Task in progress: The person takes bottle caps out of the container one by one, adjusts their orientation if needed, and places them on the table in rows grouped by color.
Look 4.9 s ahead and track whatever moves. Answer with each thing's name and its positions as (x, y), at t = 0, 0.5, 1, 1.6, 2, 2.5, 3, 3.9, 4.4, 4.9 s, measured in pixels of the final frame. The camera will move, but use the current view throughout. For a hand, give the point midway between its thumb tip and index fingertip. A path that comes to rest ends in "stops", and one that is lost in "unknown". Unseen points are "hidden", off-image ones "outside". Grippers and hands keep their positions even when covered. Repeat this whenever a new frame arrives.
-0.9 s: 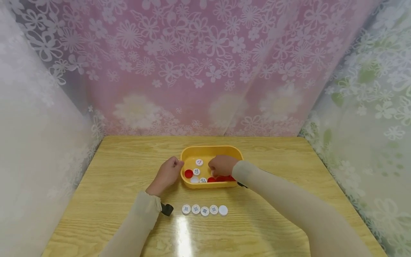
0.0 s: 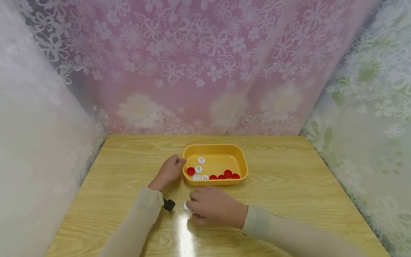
right hand: (199, 208) (195, 225) (197, 221) (196, 219) (196, 219) (208, 172) (207, 160) (208, 164) stops

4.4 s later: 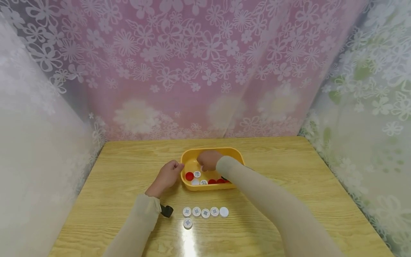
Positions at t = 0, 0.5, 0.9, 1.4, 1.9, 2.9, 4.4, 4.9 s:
white bottle cap with pink mark: hidden hidden hidden hidden (201, 155) (197, 231) (195, 224) (195, 223)
right hand: (207, 169) (208, 169) (209, 170) (209, 171) (207, 159) (206, 238) (203, 230) (203, 231)

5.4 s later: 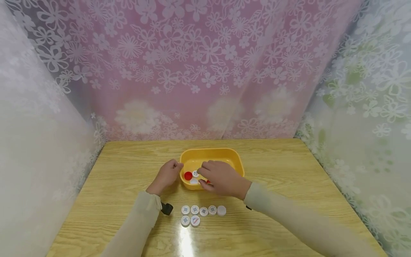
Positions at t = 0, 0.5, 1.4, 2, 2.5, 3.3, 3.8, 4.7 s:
white bottle cap with teal characters: (195, 173) (195, 173) hidden hidden hidden hidden hidden (200, 215)
right hand: (204, 178) (202, 172) (203, 172) (205, 171) (210, 170) (210, 169) (210, 169) (203, 214)

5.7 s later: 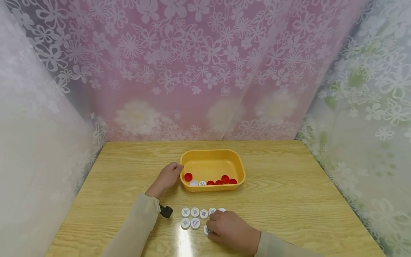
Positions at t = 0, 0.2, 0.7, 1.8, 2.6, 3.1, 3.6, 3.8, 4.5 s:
white bottle cap with teal characters: (202, 183) (202, 183) (202, 183) (202, 183) (201, 183) (201, 183) (201, 178) (201, 176) (202, 170)
right hand: (214, 232) (213, 230) (212, 230) (209, 179) (207, 183) (208, 181) (209, 173) (204, 169) (205, 168)

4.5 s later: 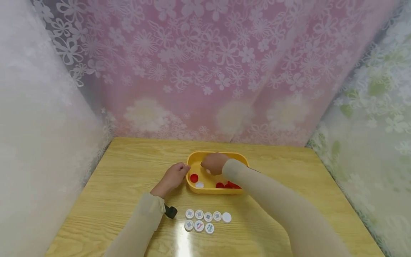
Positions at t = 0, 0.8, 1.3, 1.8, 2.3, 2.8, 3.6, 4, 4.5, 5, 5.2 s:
white bottle cap with teal characters: (209, 171) (206, 200) (222, 231) (220, 229) stops
white bottle cap with green logo: (199, 185) (199, 185) (199, 185) (199, 185) (199, 185) (199, 185) (200, 184) (203, 182) (207, 180) (212, 174) (212, 175)
right hand: (212, 170) (212, 200) (228, 232) (226, 232) (221, 234) (213, 213) (204, 185) (205, 185) (213, 179) (218, 173) (218, 174)

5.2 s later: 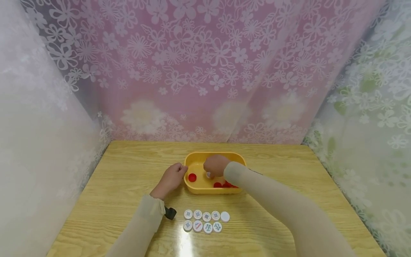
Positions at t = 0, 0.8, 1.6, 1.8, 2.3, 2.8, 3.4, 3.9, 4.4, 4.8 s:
white bottle cap with green logo: (209, 175) (209, 174) (220, 179) (226, 201) (236, 233) (231, 230) (228, 227) stops
right hand: (215, 174) (214, 175) (222, 182) (231, 204) (239, 235) (235, 234) (233, 231) (235, 225) (234, 180) (237, 178)

